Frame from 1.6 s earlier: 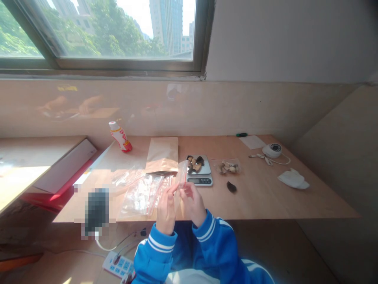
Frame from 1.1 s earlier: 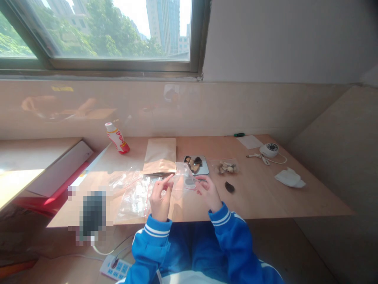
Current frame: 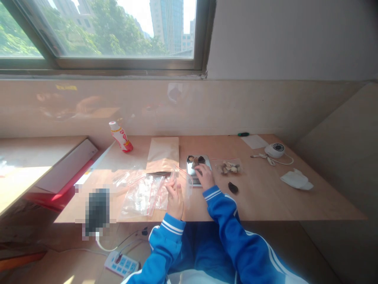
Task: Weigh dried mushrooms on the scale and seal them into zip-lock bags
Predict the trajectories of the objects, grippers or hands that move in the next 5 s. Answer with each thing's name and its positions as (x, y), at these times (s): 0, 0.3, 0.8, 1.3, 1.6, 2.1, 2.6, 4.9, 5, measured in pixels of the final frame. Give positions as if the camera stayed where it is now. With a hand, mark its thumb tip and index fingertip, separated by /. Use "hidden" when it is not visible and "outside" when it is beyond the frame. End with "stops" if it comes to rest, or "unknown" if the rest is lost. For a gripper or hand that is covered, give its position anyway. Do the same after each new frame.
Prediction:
dark dried mushroom cap: (201, 159) (201, 159) (201, 159) (201, 159) (201, 159) (200, 159) (181, 182) hidden hidden
right hand: (197, 169)/(194, 170) (200, 165)/(199, 166) (198, 173)/(190, 171) (199, 169)/(199, 164) (198, 167)/(192, 161) (201, 162)/(200, 161) (197, 160)/(191, 161) (181, 176)/(177, 174) (183, 182)/(180, 177)

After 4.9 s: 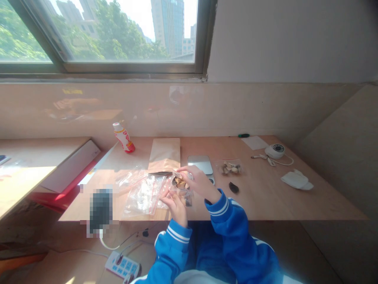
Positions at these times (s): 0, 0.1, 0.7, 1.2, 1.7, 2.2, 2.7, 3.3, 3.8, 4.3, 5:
clear zip-lock bag: (180, 189) (179, 189) (193, 187) (199, 196) (203, 194) (205, 192) (207, 190) (204, 190) (202, 192) stops
left hand: (171, 190)/(168, 188) (168, 191)/(165, 189) (172, 181)/(175, 175) (178, 182)/(184, 183) (182, 182)/(184, 181) (184, 182)/(184, 183) (185, 183)/(186, 183) (183, 184)/(183, 183) (183, 183)/(182, 181) (183, 184)/(182, 183) (189, 186)/(189, 186)
right hand: (183, 175)/(178, 173) (185, 181)/(182, 176) (208, 187)/(204, 186) (218, 182)/(212, 181) (227, 181)/(218, 179) (229, 181)/(225, 182) (232, 180)/(227, 180) (225, 182)/(219, 180) (222, 182)/(219, 182) (221, 184)/(220, 184) (218, 184)/(216, 184)

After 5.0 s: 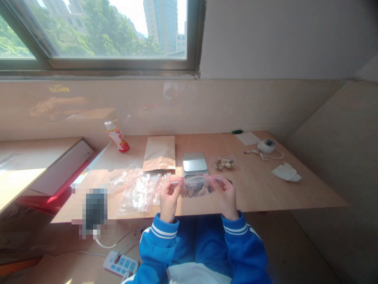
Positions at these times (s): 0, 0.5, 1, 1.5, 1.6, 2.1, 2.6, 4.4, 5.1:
clear zip-lock bag: (196, 188) (196, 188) (195, 192) (195, 194) (195, 194) (194, 192) (194, 194) (211, 169) (223, 162)
left hand: (182, 181)/(183, 181) (182, 181)/(183, 180) (186, 185)/(186, 184) (187, 186)/(187, 182) (188, 186)/(188, 184) (189, 185)/(189, 187) (190, 187)/(192, 186) (171, 177)/(184, 177) (158, 181)/(168, 186)
right hand: (211, 178)/(209, 179) (212, 179)/(211, 180) (207, 182)/(206, 182) (205, 184)/(201, 180) (202, 186)/(198, 182) (200, 184)/(198, 183) (196, 187)/(193, 186) (228, 149)/(223, 161) (222, 160)/(227, 155)

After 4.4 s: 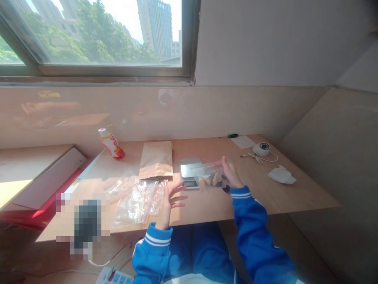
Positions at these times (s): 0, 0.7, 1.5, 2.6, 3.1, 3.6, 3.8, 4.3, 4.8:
clear zip-lock bag: (209, 175) (220, 167) stops
dark dried mushroom piece: (226, 189) (226, 189) (208, 170) (198, 167) stops
left hand: (169, 185)/(183, 185) (156, 190)/(166, 195) (157, 178)/(158, 177) (163, 165)/(162, 163) (163, 169)/(162, 171) (168, 171)/(165, 173) (168, 168)/(165, 170) (165, 168)/(164, 169) (153, 161)/(156, 165)
right hand: (225, 155)/(221, 166) (219, 165)/(224, 160) (204, 169)/(204, 164) (216, 176)/(212, 170) stops

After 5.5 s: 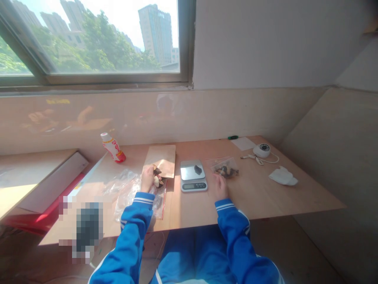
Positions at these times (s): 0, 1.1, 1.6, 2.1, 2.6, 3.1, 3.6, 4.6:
handful of dried mushrooms: (158, 177) (190, 167) stops
left hand: (154, 167)/(158, 171) (185, 162)/(187, 163) unknown

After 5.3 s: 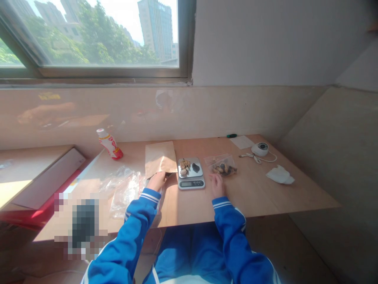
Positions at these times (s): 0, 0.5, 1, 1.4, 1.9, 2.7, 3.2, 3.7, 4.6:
dark dried mushroom slice: hidden (162, 173) (168, 178) (192, 172) stops
clear zip-lock bag: hidden hidden hidden hidden hidden (127, 196) (126, 193) (164, 177) (171, 178)
left hand: (165, 178)/(166, 179) (158, 179)/(163, 172) (168, 181)/(172, 177) (191, 175)/(195, 174) (173, 175)/(177, 173) (158, 180)/(161, 175) (137, 192)/(136, 190) (164, 187)/(163, 184) (166, 180)/(164, 183)
right hand: (214, 175)/(209, 176) (214, 175)/(209, 176) (214, 176)/(208, 176) (213, 175)/(208, 176) (214, 176)/(208, 176) (214, 176)/(209, 177) (214, 175)/(209, 176) (178, 186)/(174, 183) (195, 173)/(193, 172)

